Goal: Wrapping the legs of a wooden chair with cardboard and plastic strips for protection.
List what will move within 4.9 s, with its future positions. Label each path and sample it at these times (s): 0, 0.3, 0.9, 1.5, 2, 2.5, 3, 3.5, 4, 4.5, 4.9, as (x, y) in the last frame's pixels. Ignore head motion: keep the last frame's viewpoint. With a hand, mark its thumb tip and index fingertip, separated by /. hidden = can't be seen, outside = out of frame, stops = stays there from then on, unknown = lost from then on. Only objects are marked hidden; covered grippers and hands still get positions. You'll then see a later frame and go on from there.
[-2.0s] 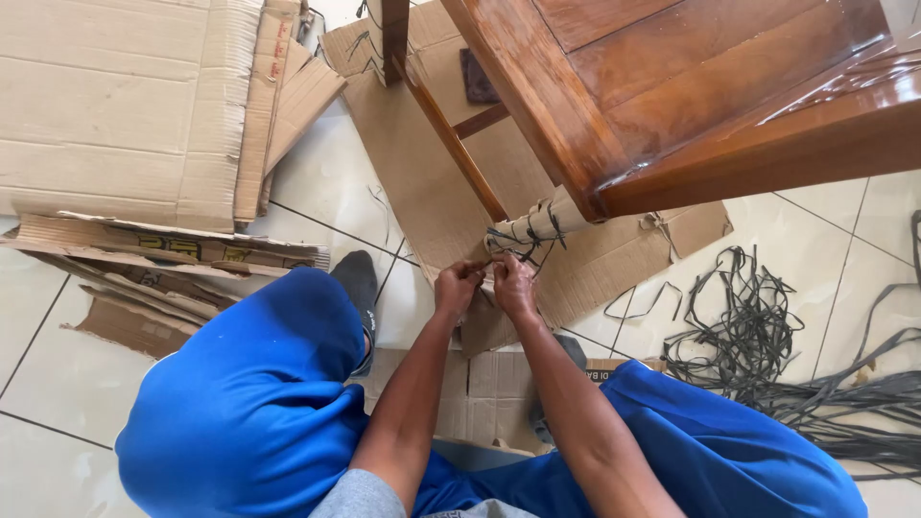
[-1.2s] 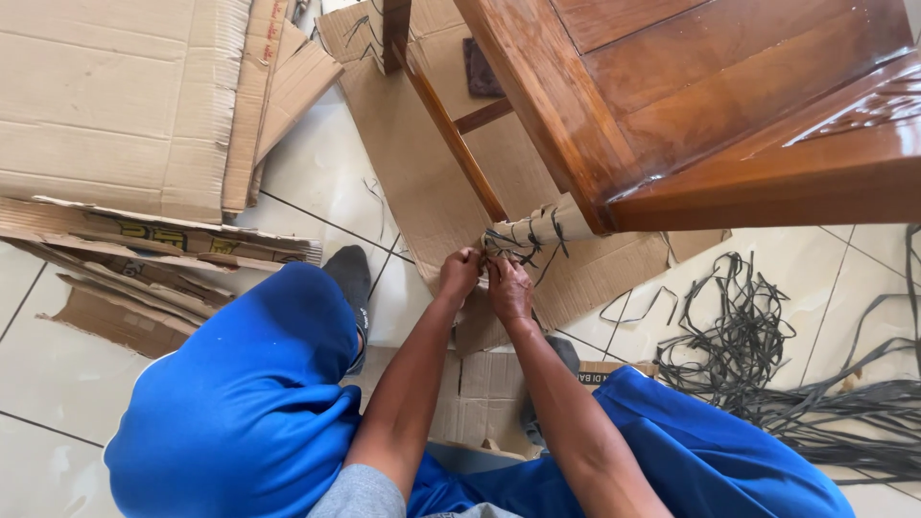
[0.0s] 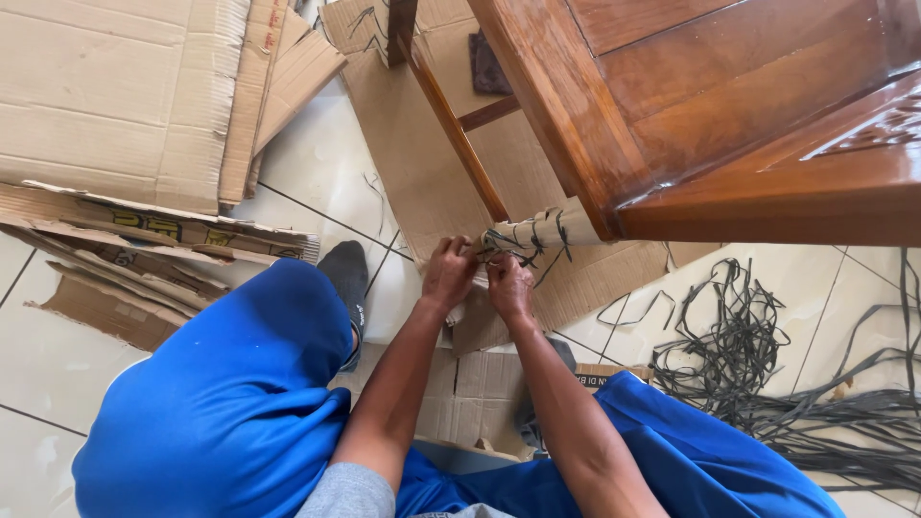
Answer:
left hand: (478, 259)/(479, 253) (474, 271)/(473, 265) (469, 244)/(466, 245) (466, 247)/(473, 243) (475, 256)/(480, 253) (480, 234)/(479, 243) (483, 235)/(483, 238) (481, 237)/(478, 242) (478, 242)/(478, 242) (483, 241)/(482, 242) (474, 230)/(475, 234)
right hand: (490, 267)/(493, 261) (493, 266)/(500, 268) (508, 263)/(507, 264) (502, 261)/(501, 252) (490, 253)/(490, 244) (485, 250)/(489, 244) (492, 251)/(488, 248) (488, 249)/(489, 243) (482, 251)/(480, 244) (482, 252)/(482, 246) (488, 257)/(492, 257)

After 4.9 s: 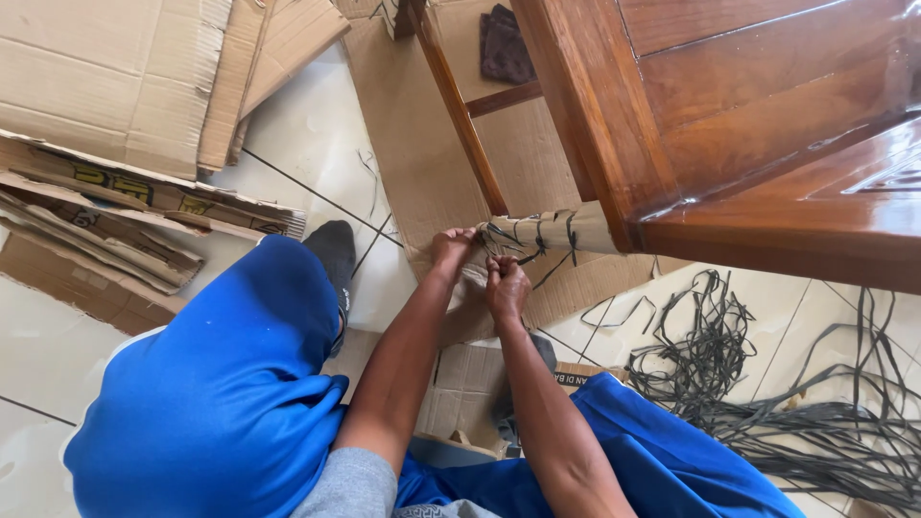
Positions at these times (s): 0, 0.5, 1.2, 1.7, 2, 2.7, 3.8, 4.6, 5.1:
varnished wooden chair: (737, 115) (737, 115) (737, 115) (737, 115) (765, 93) (779, 92) (781, 99) (729, 94) (735, 99)
short black plastic strip: (486, 245) (484, 250) (570, 272) stops
left hand: (474, 231)/(473, 235) (470, 224)/(469, 228) (461, 178)/(465, 184) (658, 11)/(670, 11) (614, 186)/(644, 80) (629, 94)/(706, 57) outside (535, 48)/(503, 1) (531, 90)/(493, 1)
right hand: (489, 261)/(492, 262) (488, 270)/(491, 269) (554, 257)/(553, 257) (750, 291)/(798, 274) (762, 299)/(920, 290) (756, 272)/(899, 280) (854, 289)/(889, 278) (830, 245)/(866, 238) (862, 261)/(890, 241)

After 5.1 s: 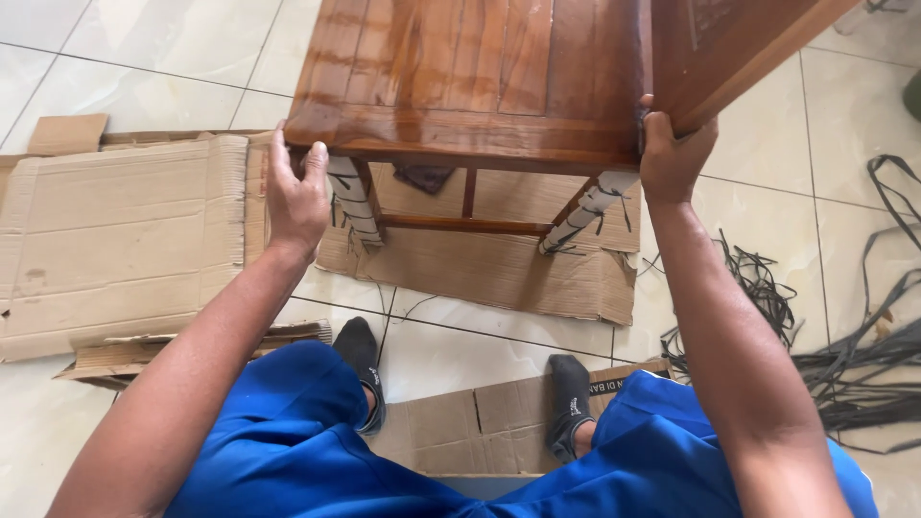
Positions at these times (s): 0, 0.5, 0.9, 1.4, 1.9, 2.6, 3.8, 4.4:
varnished wooden chair: (511, 79) (521, 84) (517, 87) (500, 115) stops
folded cardboard strip: (174, 365) (174, 365) (174, 365) (174, 365) (174, 365) (174, 365) (213, 388) (202, 375)
left hand: (320, 148)/(286, 121) (312, 150)/(297, 121) (361, 194)/(335, 176) (449, 305)/(452, 291) (461, 311)/(466, 296) (412, 296)/(417, 276) (272, 386)/(257, 382) (230, 399)/(224, 387)
right hand: (657, 121)/(658, 96) (664, 144)/(678, 113) (644, 159)/(680, 137) (559, 281)/(569, 268) (469, 376)/(473, 365) (449, 381)/(445, 377) (337, 455)/(353, 411) (294, 464)/(302, 440)

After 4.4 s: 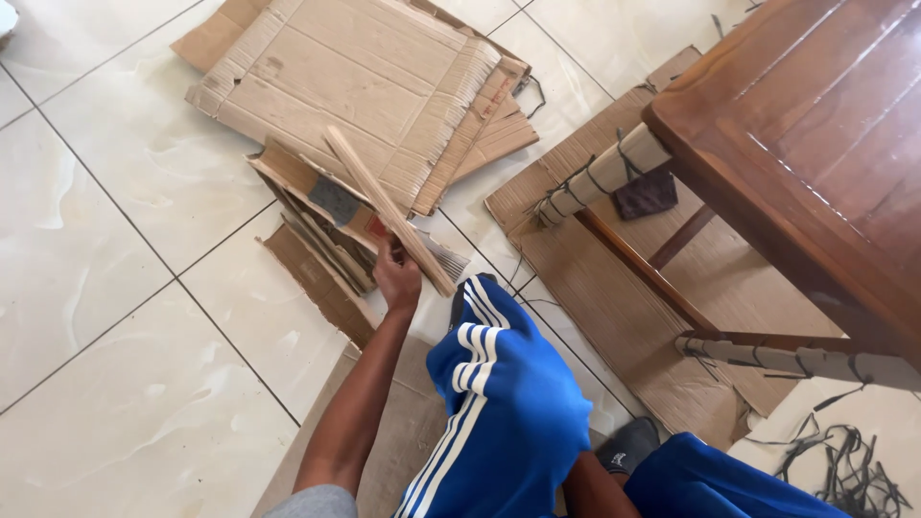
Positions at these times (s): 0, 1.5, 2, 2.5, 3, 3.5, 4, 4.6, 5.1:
folded cardboard strip: (389, 210) (608, 292) (635, 266) (641, 262) (637, 265) (635, 267) (645, 273) (716, 301) (690, 277)
left hand: (404, 246)/(405, 233) (594, 279)/(584, 273) (603, 237)/(580, 243) (602, 261)/(589, 259) (594, 246)/(603, 232) (598, 253)/(606, 239) (596, 254)/(623, 226) (702, 293)/(702, 290) (667, 357)/(669, 349)
right hand: (489, 341)/(486, 325) (612, 333)/(617, 314) (654, 302)/(674, 282) (659, 295)/(673, 277) (660, 289)/(670, 288) (657, 296)/(668, 290) (660, 316)/(695, 285) (673, 400)/(681, 396) (664, 394)/(661, 395)

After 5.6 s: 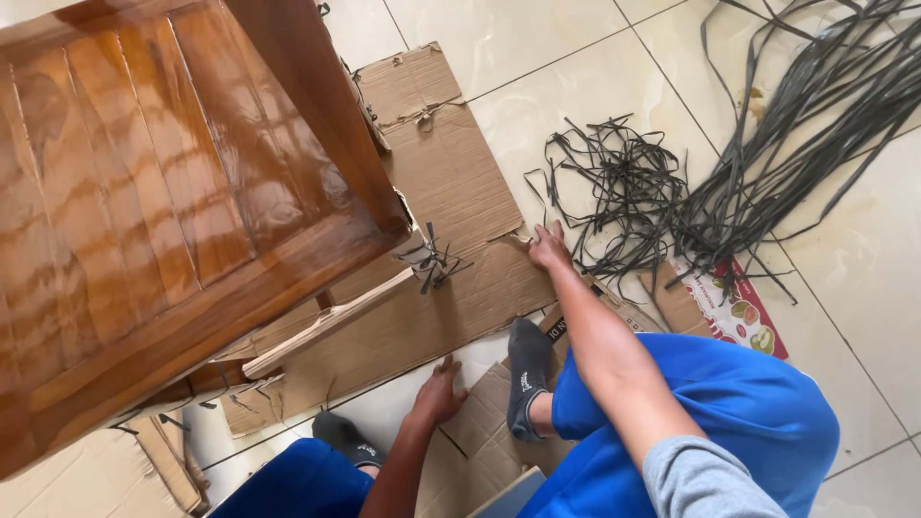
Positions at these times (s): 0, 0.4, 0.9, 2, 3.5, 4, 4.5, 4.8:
folded cardboard strip: (331, 322) (331, 322) (331, 322) (294, 300) (298, 302) (300, 295) stops
short black plastic strip: (538, 196) (518, 211) (411, 330) (409, 327) (374, 298) (359, 269) (363, 258) (358, 256)
left hand: (465, 394)/(458, 366) (459, 383)/(456, 361) (426, 326)/(425, 322) (377, 277)/(373, 250) (377, 256)/(372, 267) (378, 255)/(376, 252) stops
right hand: (533, 244)/(536, 227) (517, 252)/(515, 235) (420, 354)/(417, 351) (417, 297)/(422, 303) (383, 260)/(381, 272) (377, 271)/(374, 276) (376, 238)/(379, 240) (381, 232)/(376, 241)

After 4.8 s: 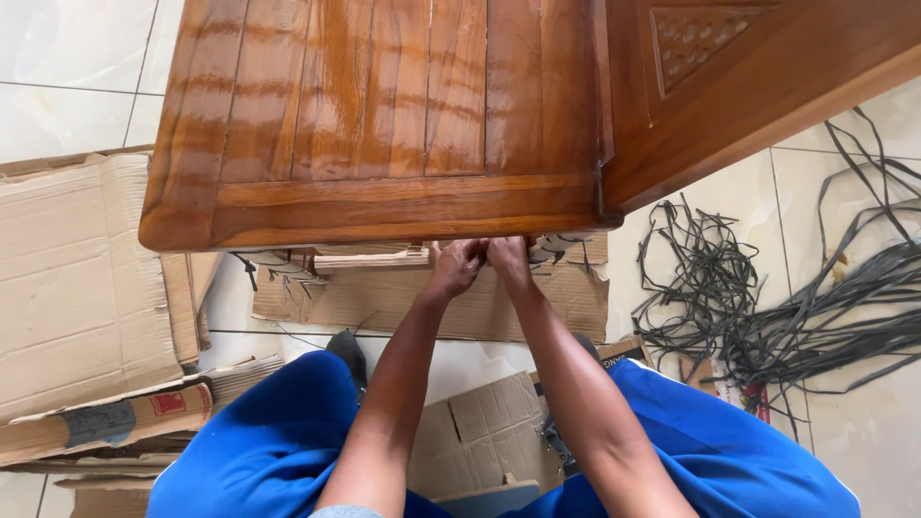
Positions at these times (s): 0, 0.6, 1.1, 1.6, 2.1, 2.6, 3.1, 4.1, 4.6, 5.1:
short black plastic strip: (484, 252) (487, 265) (489, 265) (493, 272) (494, 271) (499, 271) (495, 266) (496, 264) (500, 266) (492, 266)
left hand: (481, 256)/(487, 257) (483, 253)/(480, 247) (488, 248)/(477, 252) (494, 252)/(482, 252) (493, 261)/(494, 257) (495, 266)/(494, 262) (494, 269)/(494, 266) (492, 265)/(496, 260) (498, 266)/(495, 259) (489, 256)/(487, 254)
right hand: (495, 233)/(484, 239) (490, 284)/(494, 269) (479, 273)/(481, 271) (495, 288)/(492, 290) (497, 288)/(497, 279) (491, 289)/(490, 286) (500, 276)/(496, 269) stops

